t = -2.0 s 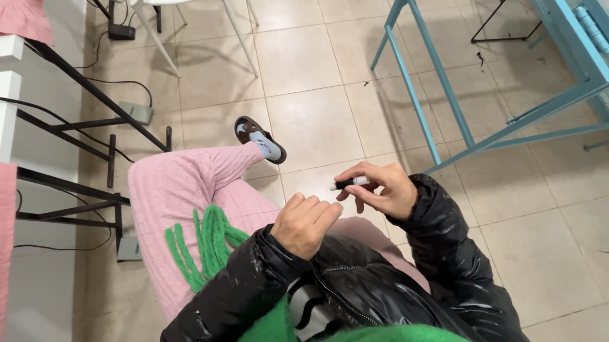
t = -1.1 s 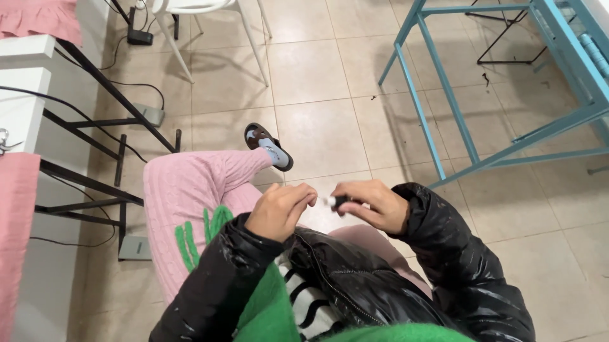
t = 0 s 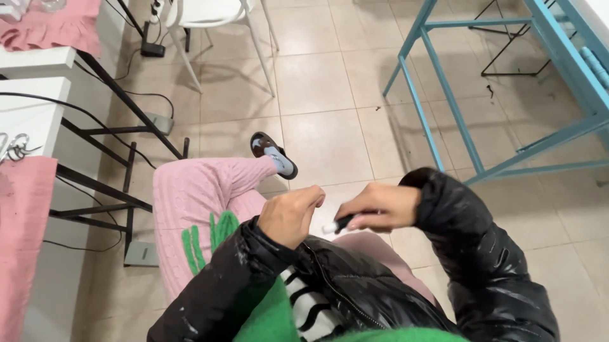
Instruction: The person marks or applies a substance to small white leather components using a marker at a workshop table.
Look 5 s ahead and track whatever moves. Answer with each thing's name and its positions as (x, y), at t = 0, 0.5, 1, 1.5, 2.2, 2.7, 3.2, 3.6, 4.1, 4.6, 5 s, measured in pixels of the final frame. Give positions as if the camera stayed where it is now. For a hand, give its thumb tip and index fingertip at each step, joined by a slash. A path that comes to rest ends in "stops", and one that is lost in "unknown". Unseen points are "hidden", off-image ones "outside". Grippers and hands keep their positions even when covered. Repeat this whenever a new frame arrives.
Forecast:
black thread spool with white core: (344, 222) (343, 206) (343, 183) (350, 223) (349, 210) (345, 181) (344, 177) (347, 179) (348, 181) (355, 222) (355, 213)
left hand: (314, 204)/(321, 201) (319, 207)/(324, 205) (321, 209)/(327, 206) (323, 207)/(327, 205) (322, 204)/(329, 202) (328, 208)/(332, 208) stops
right hand: (351, 228)/(338, 225) (347, 213)/(337, 214) (345, 190)/(340, 185) (357, 207)/(344, 205) (353, 215)/(340, 217) (350, 188)/(343, 184) (347, 183)/(342, 181) (352, 186)/(341, 183) (354, 184)/(342, 187) (363, 229)/(353, 226) (362, 217)/(346, 213)

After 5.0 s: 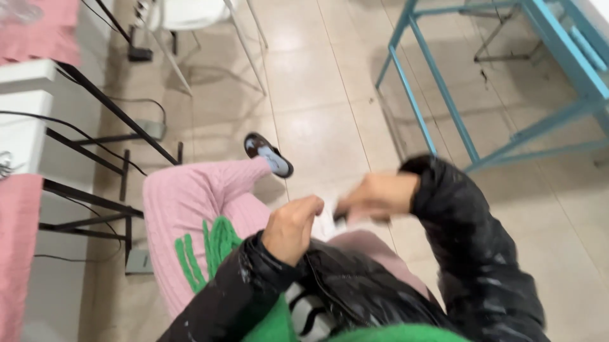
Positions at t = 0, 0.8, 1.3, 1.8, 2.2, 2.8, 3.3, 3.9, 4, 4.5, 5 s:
black thread spool with white core: (342, 216) (334, 167) (335, 208) (333, 201) (335, 213) (333, 183) (333, 193) (327, 175) (337, 225) (332, 190) (328, 176)
right hand: (349, 219)/(333, 216) (339, 176)/(333, 171) (344, 214)/(326, 212) (343, 206)/(327, 207) (340, 207)/(330, 203) (340, 186)/(324, 179) (342, 199)/(326, 191) (331, 183)/(323, 175) (347, 230)/(337, 229) (339, 196)/(325, 196) (332, 182)/(329, 179)

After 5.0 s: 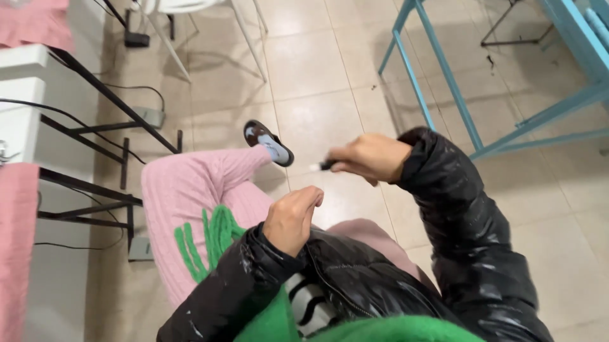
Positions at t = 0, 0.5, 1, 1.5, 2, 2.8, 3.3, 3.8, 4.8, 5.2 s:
black thread spool with white core: (329, 164) (333, 196) (343, 214) (333, 178) (328, 161) (336, 191) (330, 160) (331, 179) (335, 191) (335, 216)
right hand: (333, 170)/(331, 168) (343, 197)/(327, 201) (351, 217)/(339, 219) (341, 181)/(328, 182) (333, 168)/(328, 162) (341, 199)/(324, 200) (337, 167)/(331, 165) (340, 182)/(325, 182) (347, 199)/(320, 201) (343, 220)/(336, 221)

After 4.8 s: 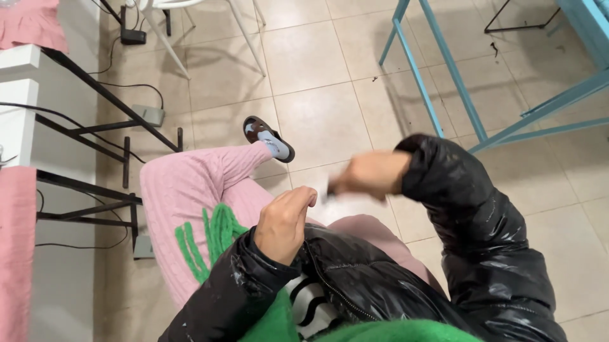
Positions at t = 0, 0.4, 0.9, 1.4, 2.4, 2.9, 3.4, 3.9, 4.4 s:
black thread spool with white core: (334, 189) (334, 215) (331, 161) (329, 179) (321, 173) (326, 162) (330, 170) (330, 207) (325, 216)
right hand: (347, 197)/(320, 199) (343, 219)/(335, 220) (337, 170)/(324, 163) (342, 182)/(323, 177) (327, 182)/(322, 173) (331, 172)/(331, 168) (338, 171)/(324, 173) (337, 211)/(325, 213) (333, 221)/(320, 218)

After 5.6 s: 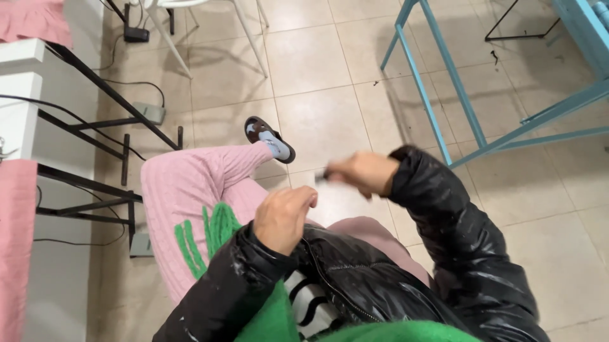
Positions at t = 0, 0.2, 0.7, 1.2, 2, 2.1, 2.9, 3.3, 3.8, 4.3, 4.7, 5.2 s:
black thread spool with white core: (326, 176) (327, 196) (333, 188) (328, 172) (326, 197) (325, 174) (323, 200) (323, 174) (321, 185) (321, 208) (320, 164) (318, 189)
left hand: (309, 199)/(312, 202) (308, 199)/(310, 201) (314, 205)/(317, 207) (310, 207)/(314, 208) (305, 203)/(309, 204) (306, 204)/(312, 206) (303, 205)/(307, 206) (305, 204)/(308, 205) (302, 209)/(307, 206) (300, 205)/(305, 206) (301, 206)/(306, 204) (303, 209)/(306, 208)
right hand: (334, 181)/(322, 177) (333, 201)/(321, 202) (338, 193)/(330, 193) (332, 178)/(328, 175) (332, 202)/(323, 200) (331, 182)/(320, 178) (330, 204)/(317, 200) (327, 179)/(320, 179) (327, 187)/(314, 189) (331, 208)/(315, 204) (324, 171)/(316, 166) (328, 190)/(314, 192)

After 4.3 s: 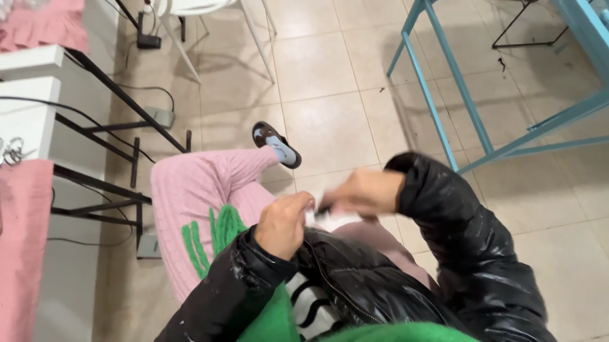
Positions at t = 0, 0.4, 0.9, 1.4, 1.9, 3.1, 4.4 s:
black thread spool with white core: (324, 209) (323, 166) (322, 191) (320, 205) (328, 207) (329, 221) (323, 175)
right hand: (334, 209)/(318, 205) (327, 172)/(319, 168) (332, 191)/(317, 193) (330, 207)/(319, 205) (335, 208)/(324, 210) (338, 224)/(329, 224) (327, 182)/(319, 177)

